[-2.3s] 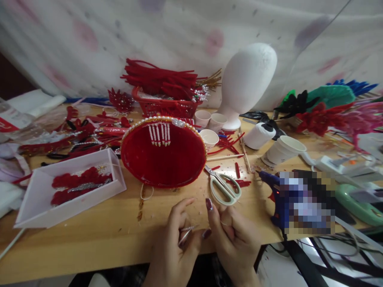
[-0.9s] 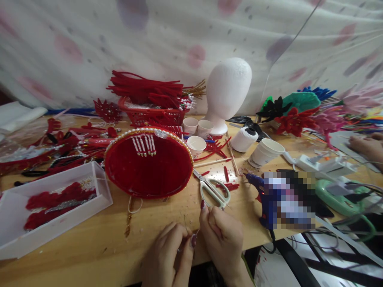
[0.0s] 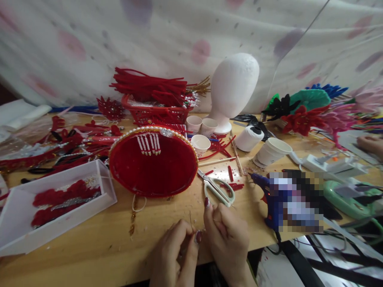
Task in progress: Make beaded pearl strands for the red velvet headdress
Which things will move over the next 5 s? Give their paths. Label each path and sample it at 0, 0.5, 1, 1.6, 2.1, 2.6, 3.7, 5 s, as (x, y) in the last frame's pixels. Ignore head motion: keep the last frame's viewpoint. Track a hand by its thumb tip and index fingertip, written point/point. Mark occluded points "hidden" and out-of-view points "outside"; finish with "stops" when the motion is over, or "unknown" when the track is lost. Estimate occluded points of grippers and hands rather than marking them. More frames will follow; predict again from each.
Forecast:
white thread with pearl beads: (195, 232) (191, 231) (201, 235) (147, 226) (134, 225) (122, 224) (131, 235) (186, 222)
scissors with pale green handles: (215, 186) (215, 186) (215, 186) (215, 186) (215, 186) (215, 186) (220, 210) (218, 205)
right hand: (210, 207)/(223, 244) (209, 205)/(230, 237) (211, 203)/(233, 235) (235, 192)/(260, 223) (241, 191)/(241, 211) (231, 193)/(222, 203) (226, 220)/(222, 219) (193, 225)/(185, 226)

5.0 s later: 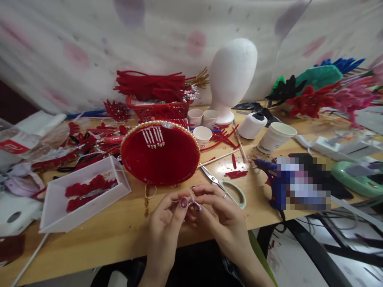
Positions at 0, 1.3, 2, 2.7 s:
white thread with pearl beads: (191, 202) (182, 202) (184, 202) (186, 203)
blue hot glue gun: (276, 177) (276, 177) (282, 218) (235, 227)
left hand: (187, 197)/(190, 195) (179, 189)/(182, 195) (182, 192)/(183, 199) (182, 197)/(187, 200)
right hand: (197, 204)/(190, 204) (252, 200)/(260, 217) (247, 237)/(245, 213) (226, 237)/(225, 223)

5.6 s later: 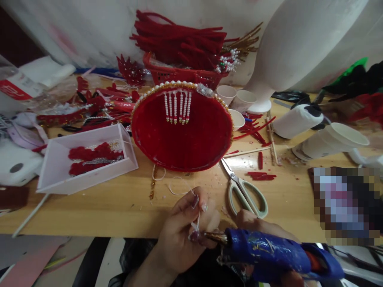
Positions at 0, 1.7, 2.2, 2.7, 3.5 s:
white thread with pearl beads: (196, 225) (194, 227) (197, 210) (183, 209) (176, 197)
left hand: (202, 200)/(202, 213) (201, 205)/(195, 217) (193, 195)/(194, 206) (177, 196)/(178, 202) (173, 184)/(171, 188)

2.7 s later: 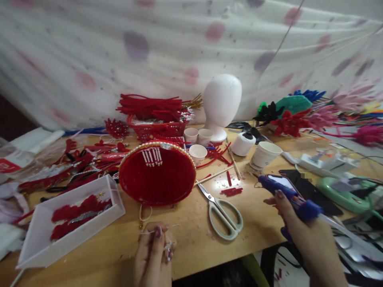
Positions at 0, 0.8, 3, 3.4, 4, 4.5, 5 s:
white thread with pearl beads: (167, 238) (161, 228) (167, 221) (171, 223) (173, 224) (172, 223) (170, 222)
thin wooden stick: (214, 175) (214, 175) hidden (206, 225) (205, 223) (203, 224) (201, 225)
left hand: (160, 225)/(164, 233) (156, 216)/(157, 222) (160, 220)/(165, 215) (166, 227)/(169, 216) (168, 228)/(171, 216) (166, 226)/(170, 216) (163, 221)/(168, 215)

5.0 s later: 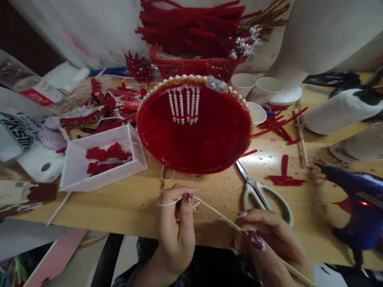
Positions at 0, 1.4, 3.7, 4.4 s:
white thread with pearl beads: (196, 200) (196, 213) outside (216, 213)
thin wooden stick: (256, 241) (266, 245) (246, 157) (246, 157)
left hand: (187, 195)/(195, 191) (188, 195)/(193, 203) outside/(184, 273) (205, 199)/(213, 201)

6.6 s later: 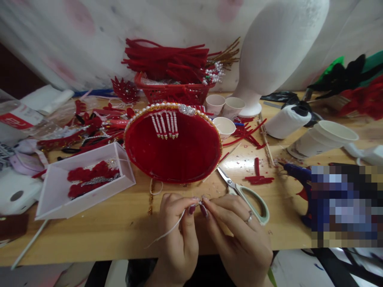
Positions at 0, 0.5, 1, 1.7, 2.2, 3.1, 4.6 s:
white thread with pearl beads: (197, 204) (196, 205) (192, 204) (188, 200) (186, 213) (188, 221) (172, 210)
left hand: (189, 206)/(198, 202) (188, 206)/(196, 203) (180, 201)/(190, 201) (180, 192)/(186, 192) (179, 204)/(184, 205) (180, 212)/(185, 211) (179, 205)/(184, 208)
right hand: (210, 210)/(200, 206) (210, 210)/(200, 206) (212, 207)/(200, 200) (228, 220)/(214, 218) (242, 231)/(237, 231) (245, 234)/(235, 234) (242, 204)/(240, 193)

